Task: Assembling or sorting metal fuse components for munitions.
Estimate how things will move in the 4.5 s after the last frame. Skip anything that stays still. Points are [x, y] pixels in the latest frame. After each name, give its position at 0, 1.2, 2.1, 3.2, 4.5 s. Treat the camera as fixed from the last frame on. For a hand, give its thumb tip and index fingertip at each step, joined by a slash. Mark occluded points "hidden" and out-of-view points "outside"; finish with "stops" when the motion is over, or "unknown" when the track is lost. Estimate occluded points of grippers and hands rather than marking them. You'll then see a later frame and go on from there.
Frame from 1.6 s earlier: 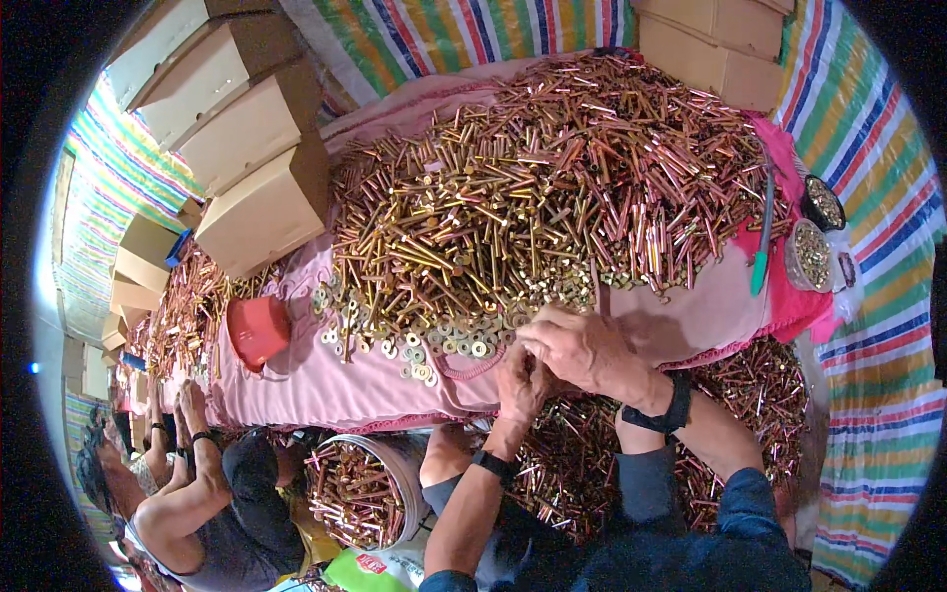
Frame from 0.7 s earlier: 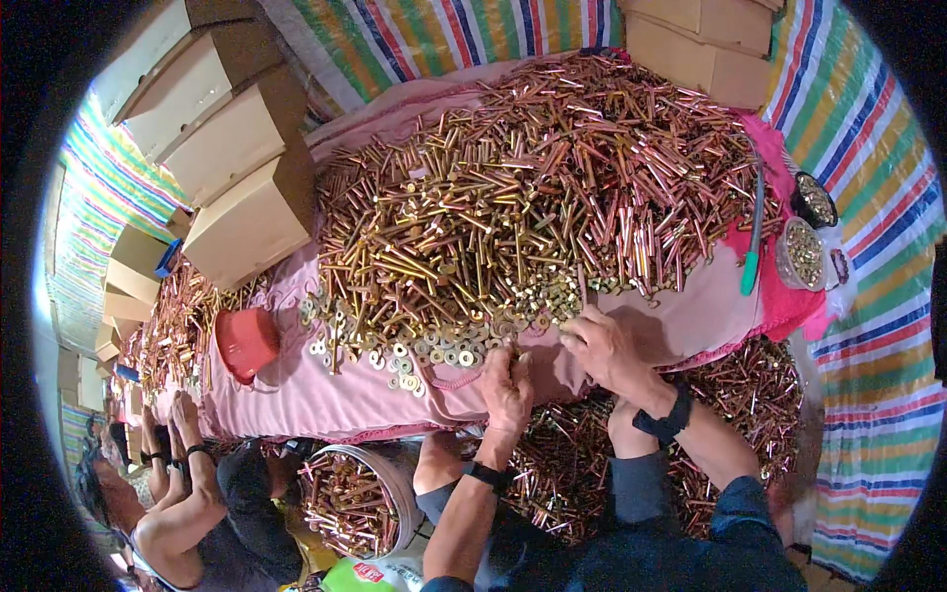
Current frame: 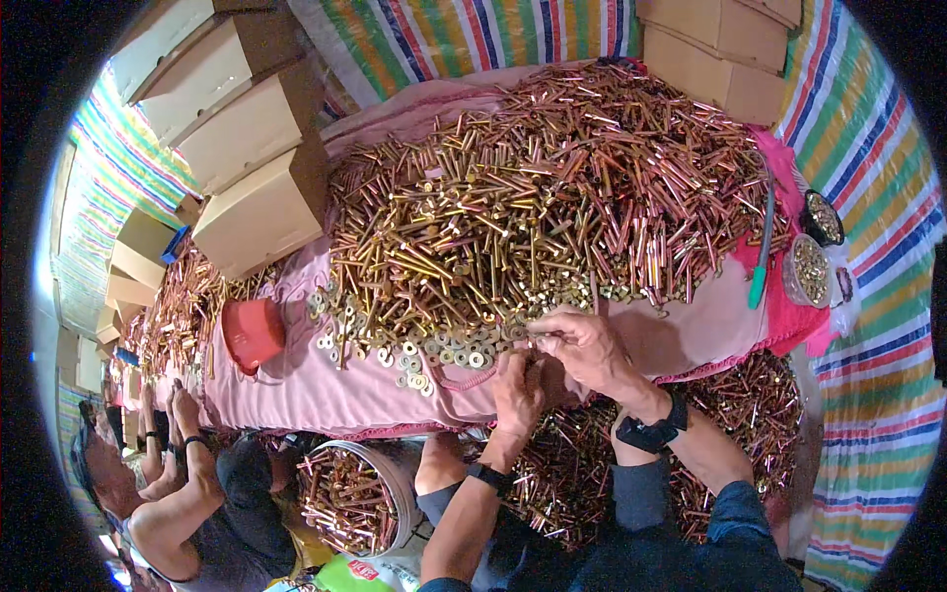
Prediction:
right hand: [543, 341]/[532, 327] [538, 352]/[535, 351] [529, 355]/[541, 342] [526, 358]/[538, 345] [521, 368]/[546, 353]

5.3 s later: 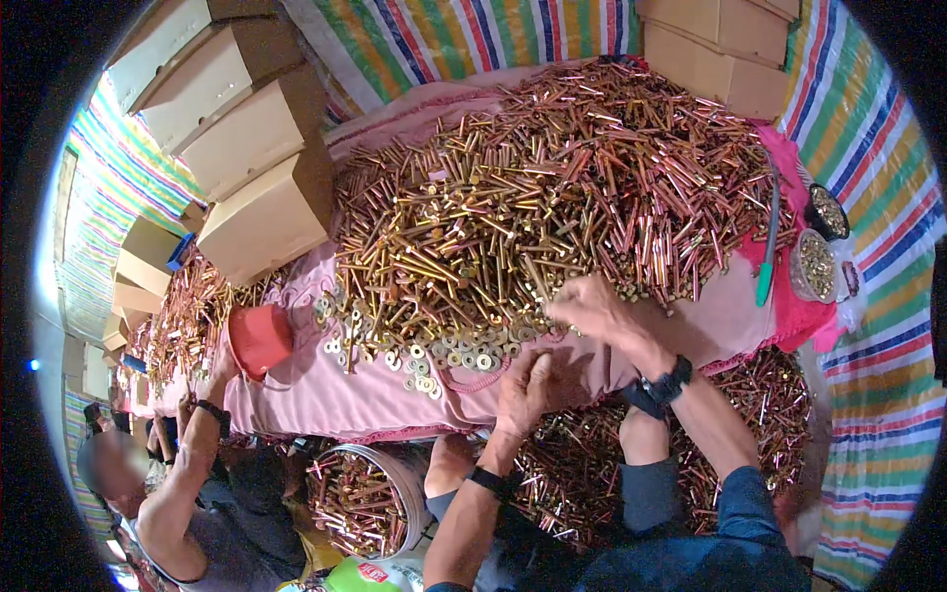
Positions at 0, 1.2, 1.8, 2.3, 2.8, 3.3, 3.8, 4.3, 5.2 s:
copper-coloured metal sleeve: hidden hidden [620, 254] [626, 338] [558, 309] hidden hidden hidden hidden
left hand: [553, 357]/[558, 350] [550, 363]/[548, 349] [555, 359]/[545, 340] [554, 356]/[548, 355] [554, 359]/[549, 355] [550, 365]/[548, 357] [544, 365]/[538, 355] [553, 376]/[530, 338] [541, 358]/[544, 354]
right hand: [554, 307]/[569, 319] [546, 347]/[555, 360] [612, 257]/[620, 258] [635, 347]/[634, 323] [562, 326]/[562, 278] [543, 353]/[534, 321] [546, 368]/[551, 342] [538, 359]/[545, 348] [560, 359]/[561, 354]

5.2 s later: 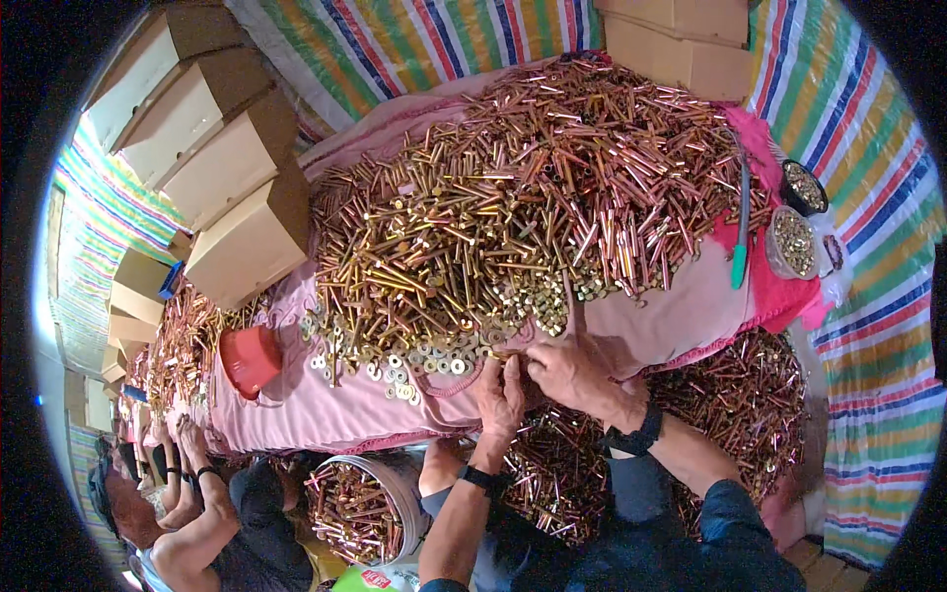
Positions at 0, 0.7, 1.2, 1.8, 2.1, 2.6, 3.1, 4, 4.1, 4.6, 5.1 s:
left hand: [512, 359]/[516, 356] [519, 359]/[514, 356] [525, 363]/[507, 338] [522, 367]/[519, 348] [525, 363]/[506, 336] [524, 365]/[500, 334] [520, 371]/[517, 358] [521, 372]/[517, 354] stops
right hand: [531, 359]/[532, 354] [536, 336]/[537, 327] [521, 345]/[514, 337] [511, 346]/[505, 333] [522, 342]/[507, 327] [517, 346]/[504, 335] [517, 350]/[509, 335] [521, 353]/[510, 346] [519, 355]/[509, 349] [518, 353]/[511, 347] [525, 354]/[522, 351]

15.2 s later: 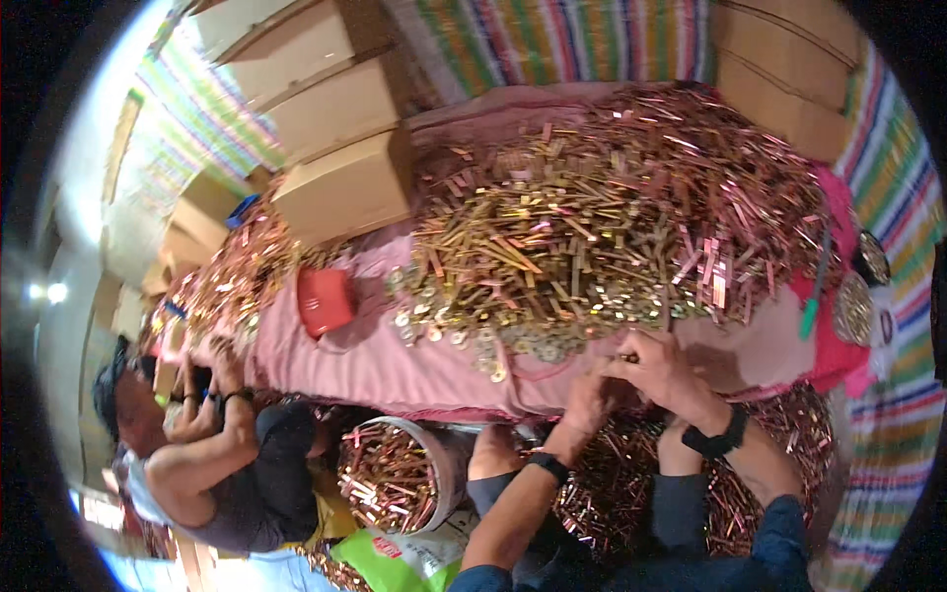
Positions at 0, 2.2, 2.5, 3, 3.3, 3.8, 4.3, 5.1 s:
brass-coloured bolt assembly: hidden [601, 354] [598, 360] [606, 377] [608, 372] stops
copper-coloured metal sleeve: hidden [685, 255] [672, 301] [620, 339] [605, 340] [638, 346] [631, 346] hidden
left hand: [614, 386]/[619, 365] [606, 364]/[603, 360] [611, 370]/[609, 360] [615, 377]/[616, 369] [615, 378]/[614, 370] [614, 376]/[614, 366] [615, 371]/[614, 361] [603, 379]/[606, 348]
right hand: [613, 367]/[620, 356] [686, 281]/[682, 268] [676, 316]/[680, 308] [610, 346]/[617, 336] [604, 348]/[608, 334] [617, 357]/[624, 367] [642, 317]/[617, 317] [603, 373]/[604, 342]

